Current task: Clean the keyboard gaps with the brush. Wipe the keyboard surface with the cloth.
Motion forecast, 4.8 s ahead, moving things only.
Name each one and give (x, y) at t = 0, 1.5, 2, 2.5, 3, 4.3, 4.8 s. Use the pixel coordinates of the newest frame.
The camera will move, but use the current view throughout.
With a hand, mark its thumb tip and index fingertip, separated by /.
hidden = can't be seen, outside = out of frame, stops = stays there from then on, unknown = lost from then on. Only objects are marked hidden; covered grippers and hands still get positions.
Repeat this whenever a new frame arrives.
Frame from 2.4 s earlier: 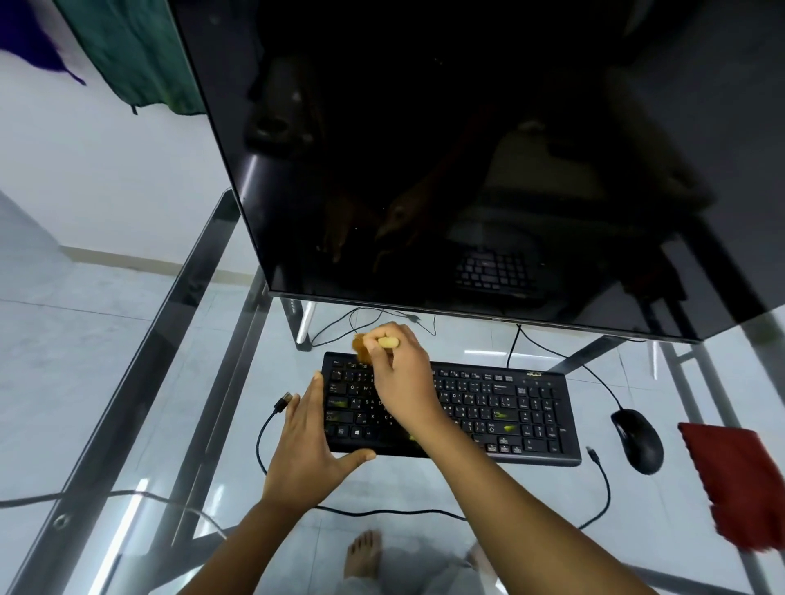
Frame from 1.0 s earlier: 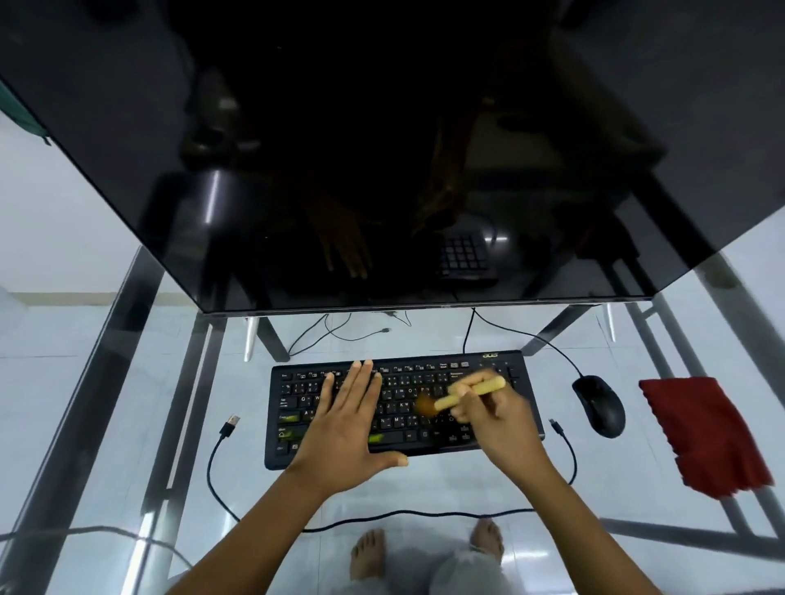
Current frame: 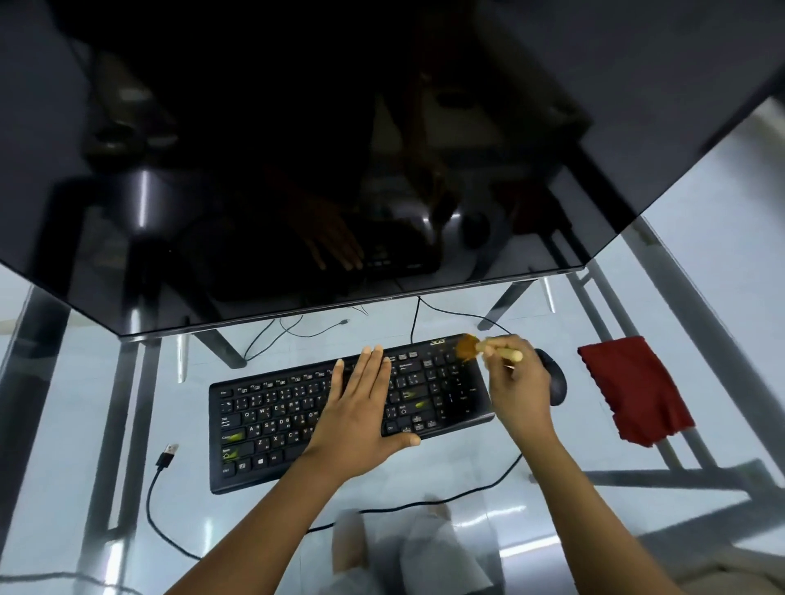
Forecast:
small yellow-handled brush: (489, 351) (596, 392) (602, 397) stops
dark red cloth: (635, 389) (635, 389) (635, 380) (556, 328) (459, 379) (415, 392) (460, 385)
left hand: (423, 433)/(386, 353) (593, 370)/(568, 317) (591, 368)/(568, 315) (488, 376)/(447, 316) (425, 433)/(379, 340) (403, 442)/(360, 347) (406, 446)/(361, 349)
right hand: (490, 347)/(483, 347) (589, 405)/(601, 402) (624, 368)/(624, 356) (568, 333)/(562, 312) (448, 353)/(448, 342) (401, 410)/(395, 390) (451, 374)/(449, 360)

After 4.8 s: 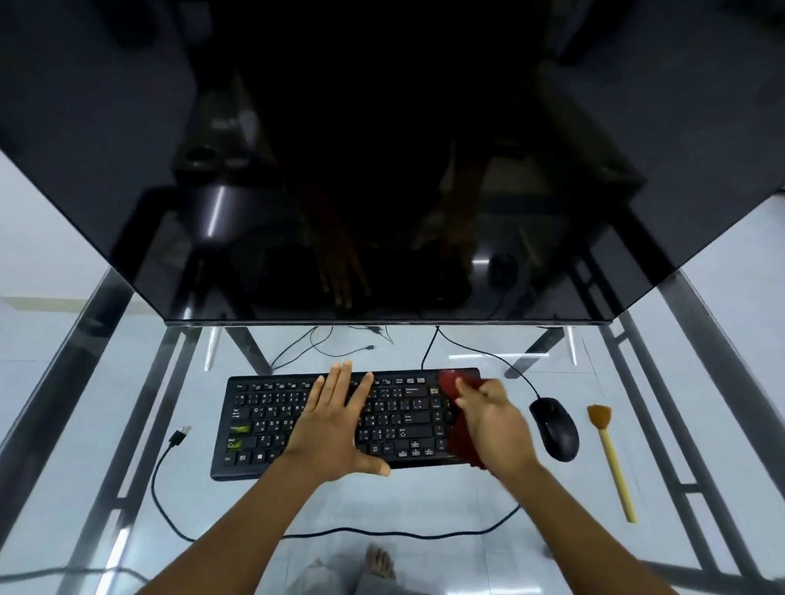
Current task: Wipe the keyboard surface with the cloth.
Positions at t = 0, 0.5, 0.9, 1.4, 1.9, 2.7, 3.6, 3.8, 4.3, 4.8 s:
dark red cloth: (461, 421) (445, 456) (444, 410) (409, 442) (463, 413) (433, 424) (433, 428) (450, 440) (386, 390) (327, 416)
left hand: (395, 470)/(369, 367) (394, 470)/(368, 367) (392, 468)/(369, 367) (395, 470)/(358, 365) (397, 468)/(358, 362) (395, 467)/(358, 363) (394, 469)/(360, 364) (394, 468)/(361, 364) (325, 476)/(286, 366) (322, 471)/(286, 370)
right hand: (453, 407)/(454, 394) (431, 434)/(426, 421) (440, 369)/(441, 360) (381, 411)/(377, 393) (472, 377)/(475, 358) (427, 399)/(421, 379) (422, 442)/(438, 443) (450, 393)/(454, 397) (370, 407)/(384, 406) (330, 410)/(341, 405)

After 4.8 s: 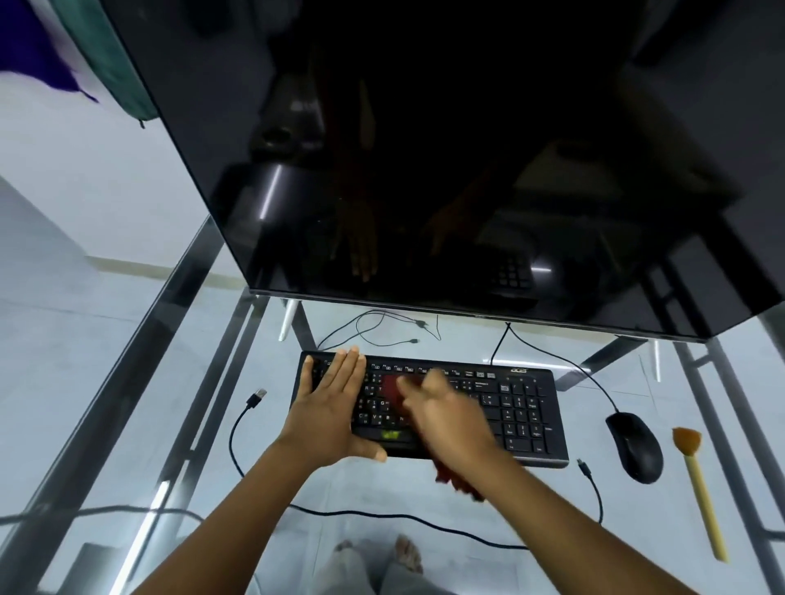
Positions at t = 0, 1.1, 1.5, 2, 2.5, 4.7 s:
dark red cloth: (399, 400) (390, 413) (355, 427) (332, 395) (332, 400) (356, 440)
left hand: (392, 453)/(359, 349) (338, 442)/(302, 346) (335, 442)/(295, 343) (330, 443)/(287, 344) (328, 441)/(280, 341) (313, 457)/(287, 350)
right hand: (403, 394)/(411, 391) (383, 404)/(383, 394) (328, 412)/(352, 413) (311, 384)/(332, 381) (318, 359)/(317, 346) (322, 451)/(322, 430)

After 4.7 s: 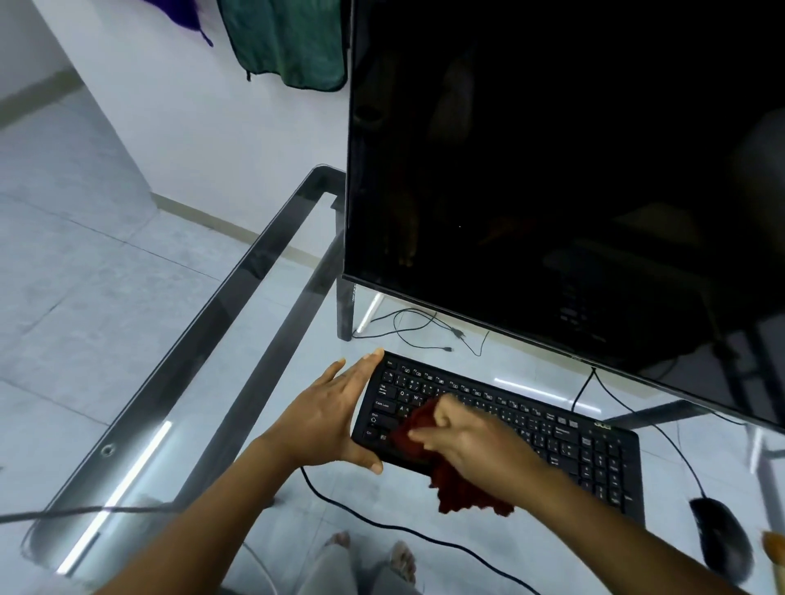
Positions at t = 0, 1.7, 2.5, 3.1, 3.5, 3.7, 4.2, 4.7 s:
dark red cloth: (442, 464) (414, 405) (416, 475) (393, 406) (449, 451) (486, 441) (479, 467) (569, 470)
left hand: (389, 468)/(376, 347) (394, 470)/(379, 349) (390, 469)/(381, 348) (396, 459)/(379, 350) (415, 415)/(407, 354) (445, 416)/(438, 369) (450, 426)/(448, 382) (500, 436)/(495, 392)
right hand: (408, 467)/(402, 441) (417, 354)/(409, 349) (392, 448)/(382, 427) (393, 379)/(393, 370) (445, 407)/(446, 391) (502, 393)/(496, 374) (480, 417)/(474, 396) (585, 423)/(579, 410)

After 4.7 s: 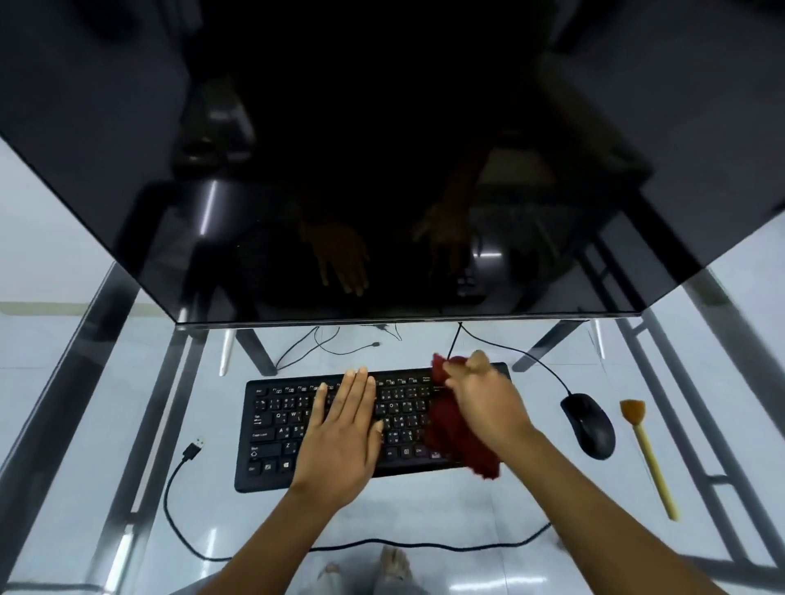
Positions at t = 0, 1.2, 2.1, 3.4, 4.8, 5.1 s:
dark red cloth: (449, 423) (479, 420) (499, 465) (473, 448) (461, 417) (451, 424)
right hand: (449, 376)/(445, 366) (490, 384)/(487, 373) (518, 409)/(516, 397) (454, 399)/(464, 394) (472, 367)/(469, 356) (448, 377)/(442, 363)

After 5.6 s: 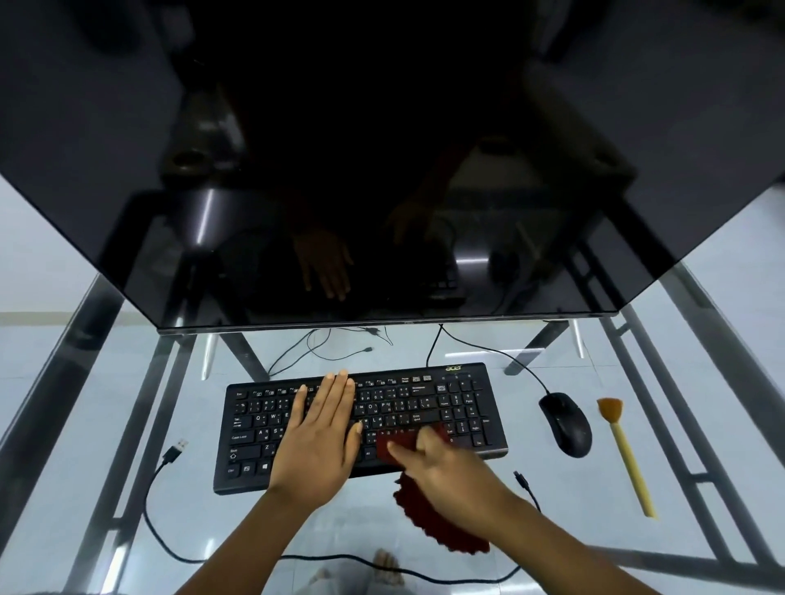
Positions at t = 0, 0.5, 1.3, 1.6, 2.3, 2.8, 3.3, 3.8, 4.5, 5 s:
dark red cloth: (420, 497) (479, 444) (410, 437) (395, 433) (341, 430) (283, 453) (262, 437) (264, 464) (298, 488) (293, 446)
left hand: (355, 422)/(345, 385) (357, 421)/(348, 383) (351, 433)/(335, 377) (284, 472)/(242, 385) (272, 475)/(233, 377) (266, 474)/(236, 373) (262, 474)/(218, 370) (257, 477)/(218, 369) (253, 490)/(223, 373) (260, 471)/(224, 372)
right hand: (398, 462)/(389, 440) (490, 407)/(495, 396) (400, 395)/(399, 372) (386, 385)/(397, 387) (339, 385)/(340, 364) (261, 416)/(263, 405) (238, 394)/(250, 394) (242, 424)/(243, 407) (278, 444)/(269, 424) (264, 410)/(263, 395)

